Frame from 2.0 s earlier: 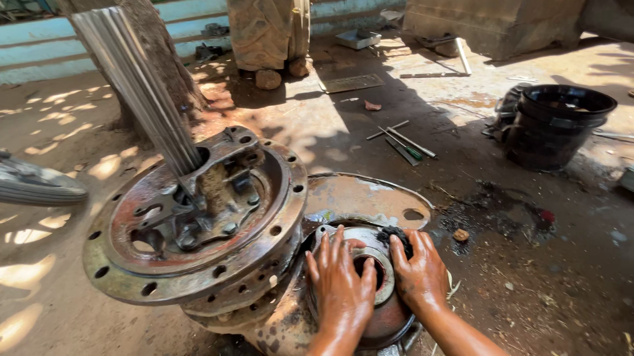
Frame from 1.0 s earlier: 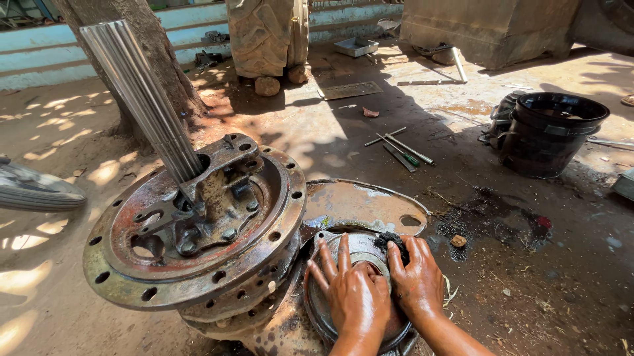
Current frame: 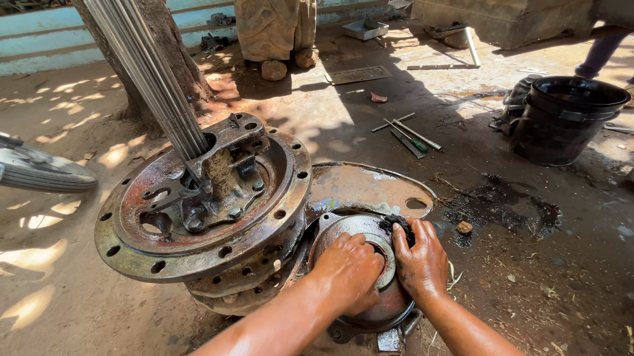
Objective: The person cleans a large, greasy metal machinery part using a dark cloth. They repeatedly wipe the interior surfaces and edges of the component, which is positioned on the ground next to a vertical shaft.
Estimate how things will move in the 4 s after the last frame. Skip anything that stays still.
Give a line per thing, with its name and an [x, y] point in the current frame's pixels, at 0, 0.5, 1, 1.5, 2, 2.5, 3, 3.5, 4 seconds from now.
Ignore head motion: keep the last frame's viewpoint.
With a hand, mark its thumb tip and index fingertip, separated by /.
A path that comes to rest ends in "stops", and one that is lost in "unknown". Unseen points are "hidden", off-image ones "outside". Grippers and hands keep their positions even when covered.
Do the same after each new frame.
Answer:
small dark cloth: [398, 226] [398, 227] [395, 227] [397, 231] [393, 222] [346, 208] hidden hidden hidden
left hand: [370, 294]/[367, 274] [383, 303]/[364, 275] [344, 300]/[332, 272] [359, 304]/[341, 269] [347, 306]/[342, 283] [346, 282]/[310, 246] [349, 249]/[322, 223] [353, 210]/[346, 210] [347, 199]/[339, 197]
right hand: [396, 225]/[407, 221] [395, 226]/[405, 222] [395, 228]/[407, 222] [397, 229]/[409, 224] [394, 225]/[407, 218] [331, 263]/[320, 240] [342, 236]/[337, 221] [360, 219]/[358, 211] [344, 219]/[347, 214]

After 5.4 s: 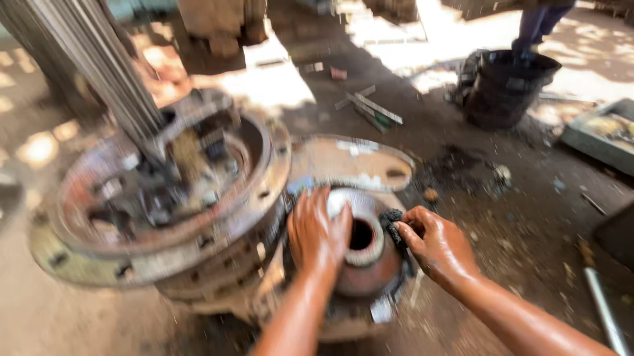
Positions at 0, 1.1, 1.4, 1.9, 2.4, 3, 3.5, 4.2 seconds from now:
round metal housing cover: [355, 245] [350, 243] [343, 241] [363, 217] [356, 198] [362, 206] [361, 210] [373, 219]
small dark cloth: [393, 225] [390, 207] [381, 197] [396, 186] [365, 153] [374, 152] [378, 153] [398, 165]
left hand: [349, 206]/[325, 189] [312, 220]/[288, 220] [305, 210]/[286, 214] [356, 185]/[329, 168] [336, 174]/[332, 177] [329, 166]/[330, 177] [321, 157]/[350, 178] [355, 159]/[354, 180]
right hand: [400, 226]/[409, 221] [395, 205]/[395, 219] [393, 201]/[384, 210] [409, 189]/[396, 188] [370, 173]/[376, 169] [377, 168]/[379, 161] [382, 177]/[378, 170] [415, 179]/[410, 174]

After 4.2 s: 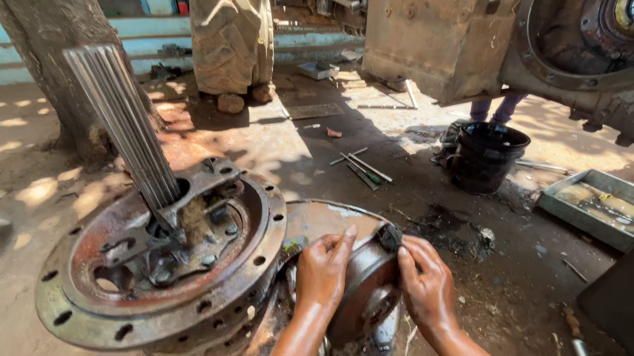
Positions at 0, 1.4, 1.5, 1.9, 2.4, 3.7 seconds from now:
round metal housing cover: [367, 289] [368, 325] [364, 330] [366, 324] [372, 337] [373, 342]
small dark cloth: [389, 237] [427, 286] [398, 265] [378, 277] [399, 297] [420, 354]
left hand: [349, 231]/[348, 249] [348, 310]/[329, 275] [341, 301]/[322, 269] [332, 297]/[321, 268] [333, 296]/[327, 268] [335, 299]/[333, 271]
right hand: [405, 250]/[401, 244] [417, 279]/[422, 281] [396, 276]/[394, 271] [376, 287]/[371, 275] [403, 296]/[404, 288] [410, 318]/[418, 312]

